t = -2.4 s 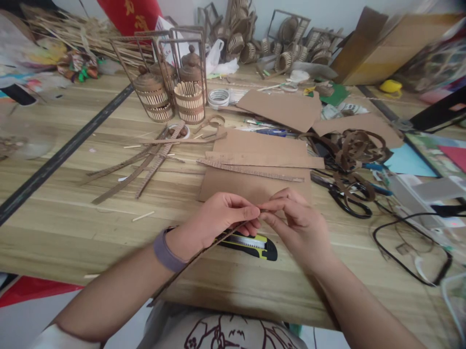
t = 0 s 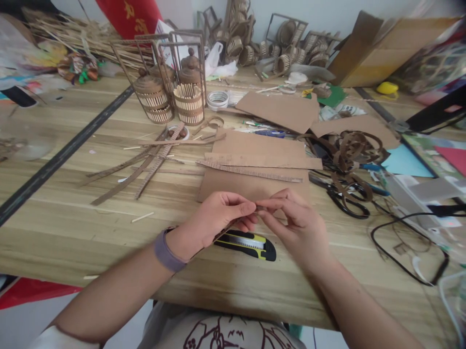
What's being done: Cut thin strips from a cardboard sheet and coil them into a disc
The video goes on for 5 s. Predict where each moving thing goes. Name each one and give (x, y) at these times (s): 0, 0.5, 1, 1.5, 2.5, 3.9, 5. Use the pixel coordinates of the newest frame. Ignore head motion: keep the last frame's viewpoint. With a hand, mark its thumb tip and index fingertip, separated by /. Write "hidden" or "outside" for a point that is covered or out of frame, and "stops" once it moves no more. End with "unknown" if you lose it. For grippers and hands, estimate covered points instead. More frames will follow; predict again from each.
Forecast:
coiled cardboard strip: (257, 210) (256, 218) (257, 214) (257, 211) (256, 214) (258, 213) (259, 222)
left hand: (266, 206)/(256, 215) (268, 210)/(253, 221) (262, 217)/(252, 221) (265, 208)/(254, 218) (264, 213)/(253, 219) (268, 218)/(247, 219) (263, 221)/(253, 232)
right hand: (260, 209)/(254, 206) (256, 212)/(258, 214) (255, 215)/(248, 210) (260, 211)/(251, 207) (257, 213)/(245, 206) (261, 214)/(256, 214) (257, 223)/(250, 215)

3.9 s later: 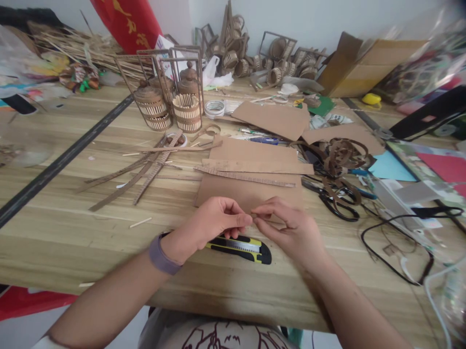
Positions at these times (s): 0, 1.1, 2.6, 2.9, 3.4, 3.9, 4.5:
coiled cardboard strip: (253, 216) (253, 224) (256, 233) (257, 235) (255, 228) stops
left hand: (262, 221)/(243, 222) (257, 224)/(248, 234) (256, 228)/(247, 229) (262, 240)/(259, 239) (255, 221)/(243, 234) (253, 229)/(243, 233) (259, 234)/(253, 233)
right hand: (256, 217)/(250, 217) (251, 226)/(245, 218) (255, 225)/(247, 224) (255, 233)/(256, 231) (256, 226)/(251, 219) (260, 228)/(246, 225) (262, 227)/(253, 227)

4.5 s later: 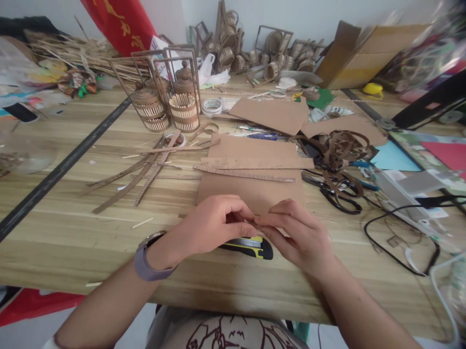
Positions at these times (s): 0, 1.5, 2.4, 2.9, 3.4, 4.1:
coiled cardboard strip: (255, 224) (254, 219) (252, 219) (256, 225) (259, 235) (257, 226)
left hand: (259, 230)/(253, 229) (254, 224)/(244, 231) (258, 226)/(248, 227) (261, 230)/(258, 226) (267, 241)/(264, 238) (262, 229)/(254, 229)
right hand: (261, 223)/(252, 223) (261, 217)/(256, 217) (255, 222)/(251, 213) (260, 222)/(253, 222) (255, 235)/(256, 233) (256, 224)/(254, 223)

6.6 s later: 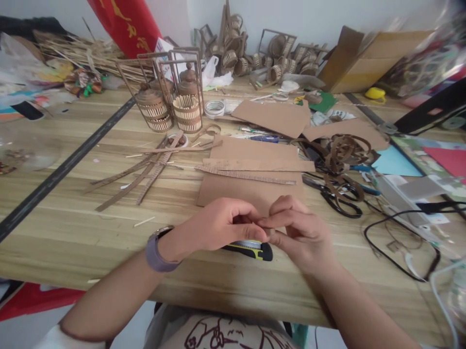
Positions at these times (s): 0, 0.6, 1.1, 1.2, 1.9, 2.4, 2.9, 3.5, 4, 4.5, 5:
coiled cardboard strip: (267, 232) (255, 218) (269, 237) (268, 239) (263, 233) (259, 225) (260, 226) (261, 226) (263, 226) (261, 213) (247, 209)
left hand: (276, 237)/(259, 236) (267, 225)/(248, 227) (273, 241)/(268, 240) (275, 244)/(272, 242) (271, 242)/(264, 232) (266, 230)/(256, 223) (271, 237)/(254, 226) (269, 234)/(257, 226) (271, 232)/(242, 224) (263, 207)/(256, 201) (252, 202)/(249, 202)
right hand: (259, 232)/(258, 229) (254, 222)/(249, 220) (264, 242)/(262, 234) (264, 244)/(262, 234) (258, 234)/(254, 229) (257, 220)/(250, 216) (258, 223)/(254, 222) (255, 224)/(250, 221) (252, 225)/(253, 223) (257, 213)/(260, 210) (249, 213)/(248, 212)

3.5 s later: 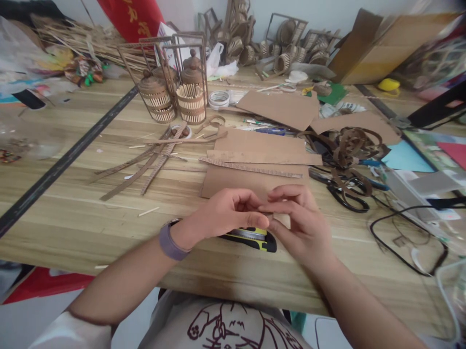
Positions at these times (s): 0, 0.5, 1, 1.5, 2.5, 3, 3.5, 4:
coiled cardboard strip: (268, 216) (270, 216) (268, 203) (253, 200) (257, 199) (250, 204) (246, 206) (238, 198)
left hand: (277, 224)/(263, 217) (280, 222)/(248, 214) (271, 197)/(262, 192) (258, 193)/(255, 193) (258, 208)/(266, 186) (252, 214)/(255, 204) (247, 215)/(252, 205) (242, 207)/(244, 196)
right hand: (261, 215)/(256, 211) (259, 216)/(260, 213) (263, 204)/(267, 201) (254, 204)/(254, 203) (260, 202)/(260, 195) (254, 207)/(259, 205) (272, 194)/(273, 199) (309, 187)/(301, 177)

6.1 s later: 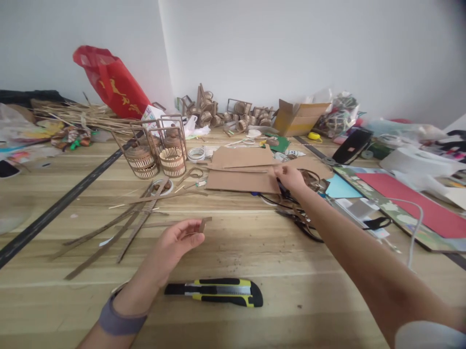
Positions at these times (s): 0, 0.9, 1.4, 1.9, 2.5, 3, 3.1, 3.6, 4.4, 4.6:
coiled cardboard strip: (199, 227) (207, 240) (236, 264) (223, 264) (219, 262) (212, 261) (216, 264) (244, 278) (230, 254) (233, 259)
thin white tape roll: (270, 199) (265, 201) (246, 246) (255, 249) (247, 245) (245, 247) (246, 247) (237, 231) (220, 228) (223, 230)
left hand: (209, 234)/(205, 225) (215, 247)/(214, 236) (244, 278)/(244, 262) (224, 282)/(235, 264) (224, 279)/(233, 264) (207, 270)/(221, 261) (218, 279)/(228, 266) (248, 285)/(247, 273) (235, 260)/(235, 249) (237, 266)/(238, 251)
right hand: (270, 167)/(272, 164) (268, 206)/(268, 212) (249, 246)/(254, 253) (273, 246)/(270, 252) (259, 229)/(255, 218) (266, 244)/(253, 245) (260, 245)/(253, 250) (252, 231)/(251, 229) (260, 226)/(259, 225) (258, 233)/(251, 225)

